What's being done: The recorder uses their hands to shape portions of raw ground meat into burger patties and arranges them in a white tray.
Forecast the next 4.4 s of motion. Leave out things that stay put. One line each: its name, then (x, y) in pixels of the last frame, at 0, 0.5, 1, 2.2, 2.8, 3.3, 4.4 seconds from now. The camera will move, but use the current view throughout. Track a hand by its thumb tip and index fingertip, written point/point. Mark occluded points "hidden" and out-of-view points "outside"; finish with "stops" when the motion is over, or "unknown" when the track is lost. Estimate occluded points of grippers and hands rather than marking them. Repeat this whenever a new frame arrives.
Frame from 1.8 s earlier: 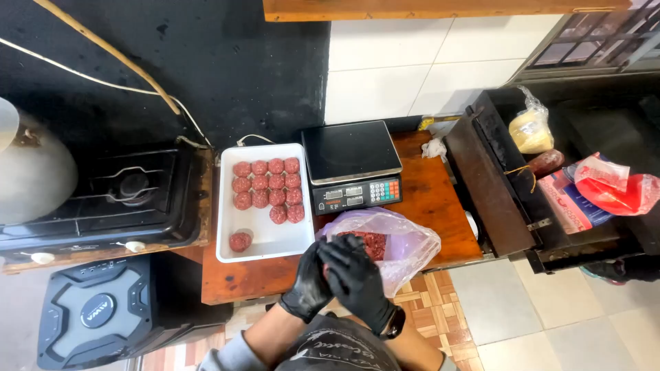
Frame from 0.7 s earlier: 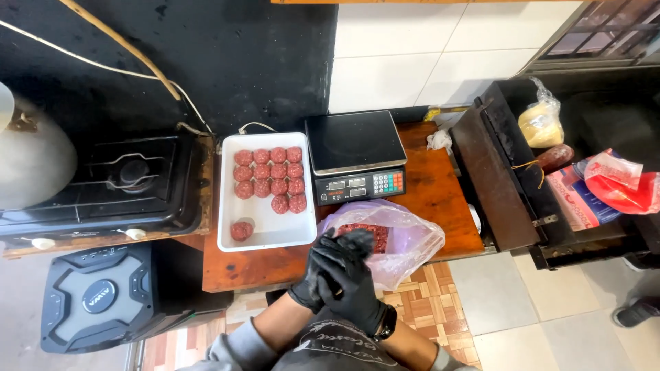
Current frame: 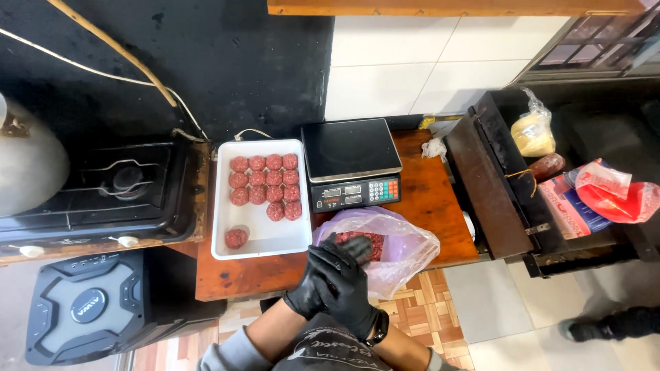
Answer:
raw ground meat ball: hidden (339, 263) hidden (333, 260) (327, 277) (333, 263) (322, 268)
left hand: (333, 234)/(364, 236) (328, 242)/(344, 238) (311, 231)/(336, 224) (322, 249)/(337, 246) (313, 259)/(323, 239) (316, 241)/(338, 236) (310, 235)/(331, 234)
right hand: (318, 275)/(314, 255) (336, 250)/(334, 231) (308, 275)/(299, 257) (321, 253)/(318, 236) (301, 282)/(304, 245) (328, 256)/(329, 234) (321, 264)/(315, 243)

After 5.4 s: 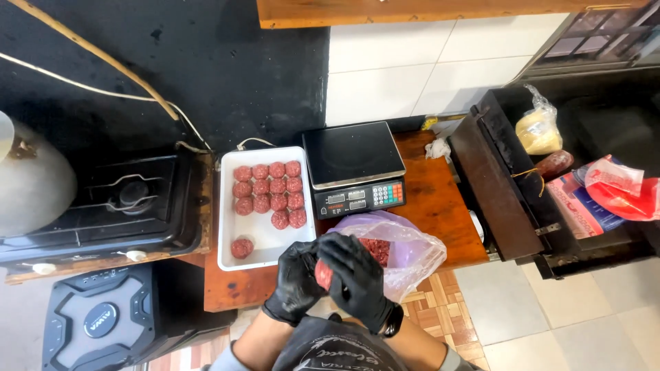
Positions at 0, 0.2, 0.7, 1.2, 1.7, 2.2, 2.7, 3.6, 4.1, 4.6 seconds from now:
raw ground meat ball: (326, 273) (330, 281) (320, 276) (332, 290) (327, 269) (329, 302) (332, 288) (338, 293) (341, 296) (336, 291)
left hand: (310, 243)/(333, 239) (340, 277)/(341, 252) (313, 252)/(329, 246) (319, 253)/(332, 244) (305, 238)/(339, 236) (336, 252)/(364, 259) (334, 277)/(344, 268) (332, 272)/(348, 256) (335, 284)/(347, 271) (324, 279)/(331, 265)
right hand: (335, 270)/(323, 249) (309, 283)/(312, 248) (321, 274)/(311, 253) (314, 289)/(309, 258) (326, 275)/(323, 251) (313, 294)/(307, 267) (331, 287)/(324, 268) (324, 311)/(317, 288) (329, 294)/(327, 272) (328, 303)/(325, 278)

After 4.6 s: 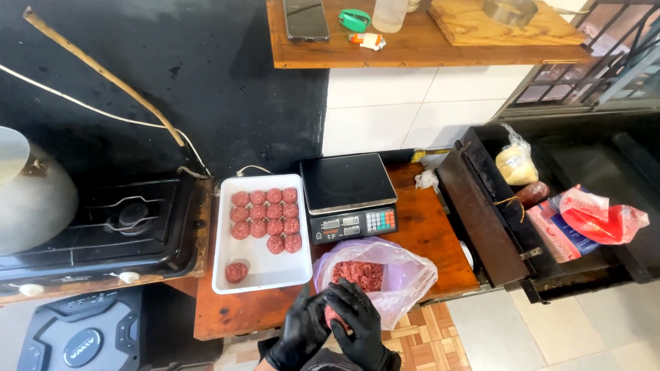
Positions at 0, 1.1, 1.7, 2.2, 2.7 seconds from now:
raw ground meat ball: (335, 315) (331, 304) (318, 326) (317, 300) hidden
left hand: (324, 304)/(330, 290) (312, 284)/(326, 282) (302, 276)/(323, 283) (299, 270)/(325, 271) (305, 281)/(317, 283)
right hand: (327, 326)/(325, 300) (326, 311)/(321, 288) (308, 326)/(299, 301) (311, 312)/(312, 284) (309, 317)/(303, 297)

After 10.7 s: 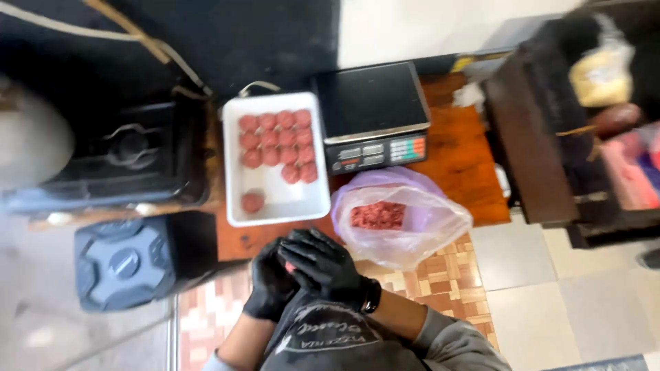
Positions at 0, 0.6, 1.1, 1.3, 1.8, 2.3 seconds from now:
raw ground meat ball: (291, 266) (298, 219) (286, 173) (280, 171) stops
left hand: (279, 240)/(293, 233) (290, 206)/(303, 205) (283, 175)/(292, 182) (282, 179)/(285, 180) (296, 183)/(273, 168) (306, 182)/(280, 162)
right hand: (295, 263)/(287, 245) (316, 232)/(310, 216) (338, 243)/(336, 232) (339, 246)/(337, 233) (333, 252)/(331, 237) (331, 251)/(329, 237)

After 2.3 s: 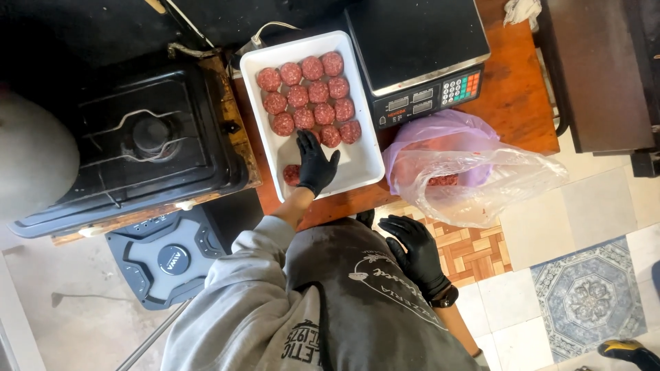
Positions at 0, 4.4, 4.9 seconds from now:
raw ground meat ball: (292, 174) hidden (434, 227)
right hand: (388, 239)/(384, 224) (411, 225)/(411, 198) (438, 230)/(438, 204)

